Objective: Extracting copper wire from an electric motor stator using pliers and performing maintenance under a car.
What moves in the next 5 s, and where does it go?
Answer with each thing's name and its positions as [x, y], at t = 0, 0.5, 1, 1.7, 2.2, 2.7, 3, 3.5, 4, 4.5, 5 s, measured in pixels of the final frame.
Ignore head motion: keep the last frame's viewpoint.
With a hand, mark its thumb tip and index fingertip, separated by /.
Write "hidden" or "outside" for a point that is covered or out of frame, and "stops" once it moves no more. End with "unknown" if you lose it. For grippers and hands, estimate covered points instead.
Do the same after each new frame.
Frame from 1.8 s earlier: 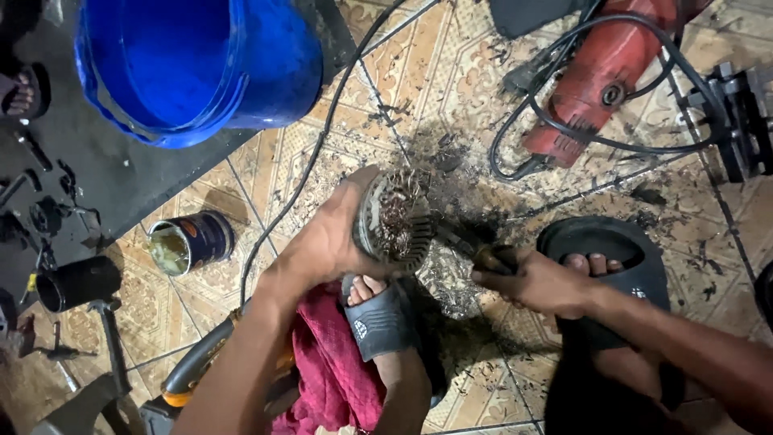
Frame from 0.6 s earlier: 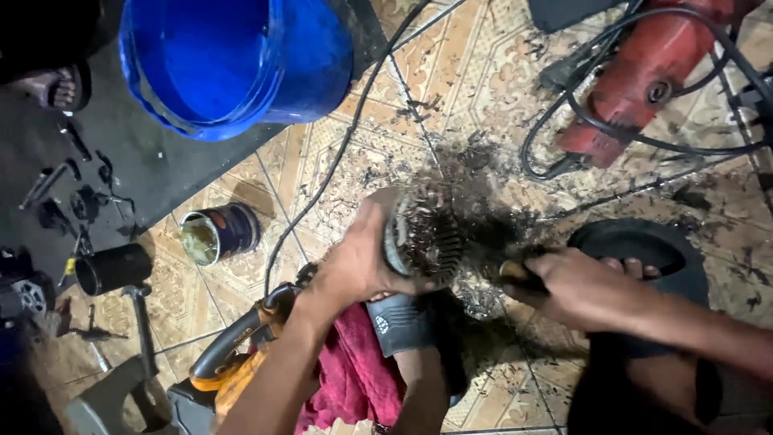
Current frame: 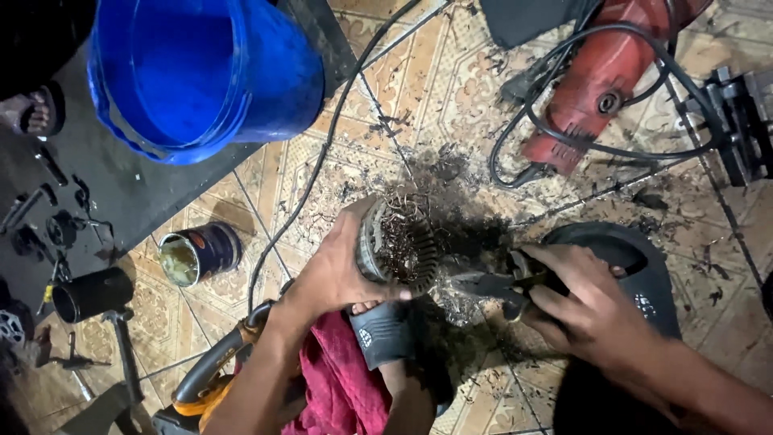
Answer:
round metal motor stator: [399, 247] [395, 249] [398, 253] [401, 261] [409, 278] [396, 253] [378, 191] [392, 208] [390, 236] [362, 243] [367, 241]
pliers with black and yellow handles: [505, 288] [520, 311] [519, 301] [532, 267] [532, 263] [532, 260] [533, 257] [537, 259] [533, 257] [530, 261] [535, 255]
left hand: [408, 294]/[374, 195] [406, 266]/[373, 196] [394, 224]/[373, 199] [399, 208]/[415, 197] [445, 267]/[409, 217] [408, 212]/[401, 207] [378, 203]/[333, 180] [425, 256]/[393, 157] [392, 236]/[374, 255] [311, 297]/[296, 293] [359, 182]/[326, 167]
right hand: [527, 320]/[534, 296] [540, 325]/[555, 308] [539, 317]/[550, 297] [549, 304]/[556, 281] [550, 303]/[556, 282] [548, 301]/[551, 271] [550, 299]/[556, 272] [552, 298]/[555, 267] [551, 297]/[549, 276] [547, 297]/[552, 277] [547, 296]/[552, 268]

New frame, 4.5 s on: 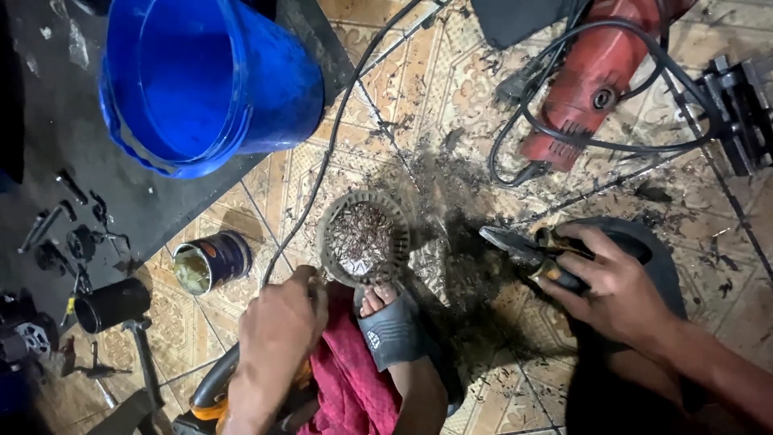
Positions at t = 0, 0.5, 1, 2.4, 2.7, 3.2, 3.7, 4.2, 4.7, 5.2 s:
round metal motor stator: [364, 238] [368, 237] [373, 199] [414, 199] [413, 201] [407, 197] [398, 194] [389, 209] [404, 219] [412, 220]
pliers with black and yellow handles: [531, 254] [536, 247] [532, 248] [488, 236] [476, 240] [477, 221] [452, 213] [506, 220] [479, 240] [467, 235]
left hand: [314, 291]/[301, 288] [356, 178]/[326, 164] [354, 202]/[330, 183] [419, 195]/[392, 160] [410, 204]/[384, 170] [408, 187]/[380, 160] [385, 182]/[364, 164] [382, 209]/[347, 192] [412, 248]/[383, 180] [400, 280]/[382, 188]
right hand: [549, 289]/[554, 269] [549, 288]/[554, 260] [546, 286]/[548, 257] [498, 245]/[501, 232] [496, 269]/[484, 244] [484, 252]/[492, 235] [430, 218]/[445, 209] [517, 251]/[517, 248] [512, 271]/[489, 246] [496, 260]/[495, 256]

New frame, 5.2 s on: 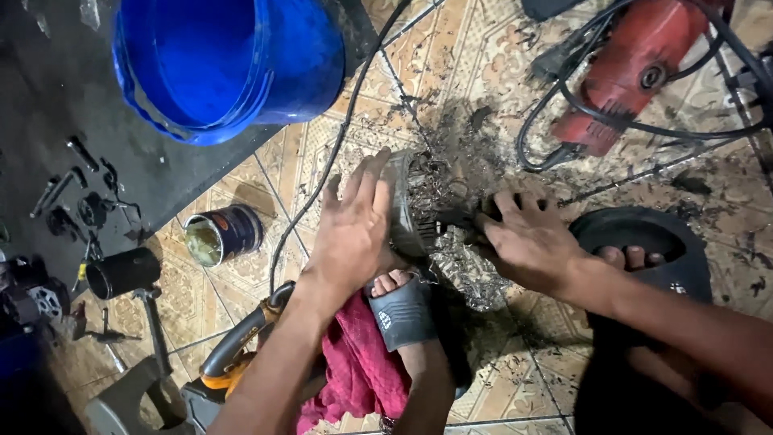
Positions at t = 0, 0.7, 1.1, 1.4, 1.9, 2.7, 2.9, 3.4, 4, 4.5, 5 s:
round metal motor stator: [418, 203] [411, 224] [400, 231] [404, 234] [397, 237] [421, 278] [417, 279] [427, 280] [422, 271] [403, 264] [451, 281]
pliers with black and yellow handles: [473, 220] [469, 227] [468, 241] [475, 255] [466, 235] [531, 280] [526, 309] [507, 311] [499, 303] [488, 313] [517, 292]
left hand: [404, 264]/[389, 168] [430, 282]/[397, 181] [418, 288]/[371, 197] [419, 294]/[381, 198] [424, 288]/[364, 212] [422, 336]/[394, 284] [420, 339]/[389, 272] [430, 338]/[409, 242] [417, 295]/[420, 235] [403, 319]/[398, 231] [446, 329]/[437, 275]
right hand: [502, 246]/[501, 243] [487, 243]/[490, 239] [484, 262]/[491, 254] [470, 275]/[493, 285] [469, 261]/[490, 238] [537, 312]/[547, 298] [526, 334]/[509, 306] [506, 331]/[502, 333] [501, 333]/[502, 319] [498, 347]/[492, 320] [539, 303]/[547, 308]

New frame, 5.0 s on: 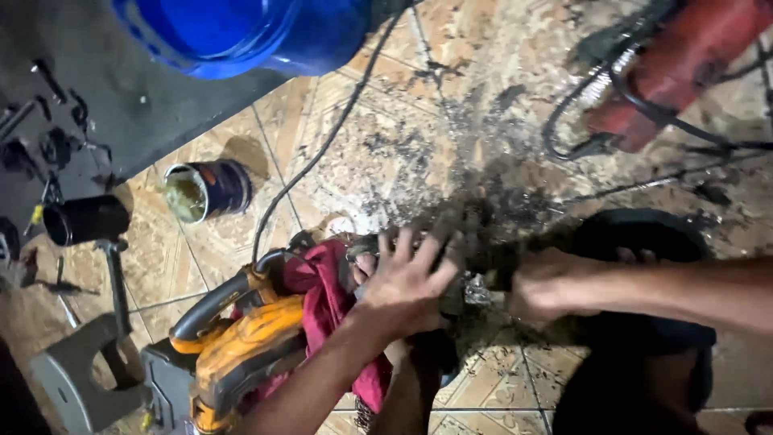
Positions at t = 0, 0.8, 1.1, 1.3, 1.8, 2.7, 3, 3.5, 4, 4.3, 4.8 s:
round metal motor stator: [444, 268] [417, 241] [423, 226] [412, 224] [403, 226] [403, 220] [396, 222] [379, 200] [400, 215] [391, 201] [391, 224]
pliers with black and yellow handles: [501, 285] [496, 283] [490, 251] [493, 244] [488, 244] [493, 223] [492, 246] [479, 255] [481, 222] [494, 256] [509, 265]
left hand: [435, 316]/[431, 261] [422, 302]/[403, 216] [398, 255]/[402, 212] [422, 276]/[387, 198] [431, 279]/[382, 172] [428, 277]/[385, 179] [424, 277]/[380, 187] [388, 274]/[367, 155] [429, 262]/[386, 177] [404, 261]/[375, 154] [419, 278]/[370, 179]
right hand: [522, 297]/[529, 303] [506, 316]/[495, 292] [499, 279]/[486, 256] [495, 267]/[507, 262] [491, 269]/[512, 249] [499, 250]/[514, 218] [489, 277]/[507, 243] [488, 278]/[497, 280] [502, 237]/[528, 246] [502, 282]/[503, 272] [510, 299]/[527, 259]

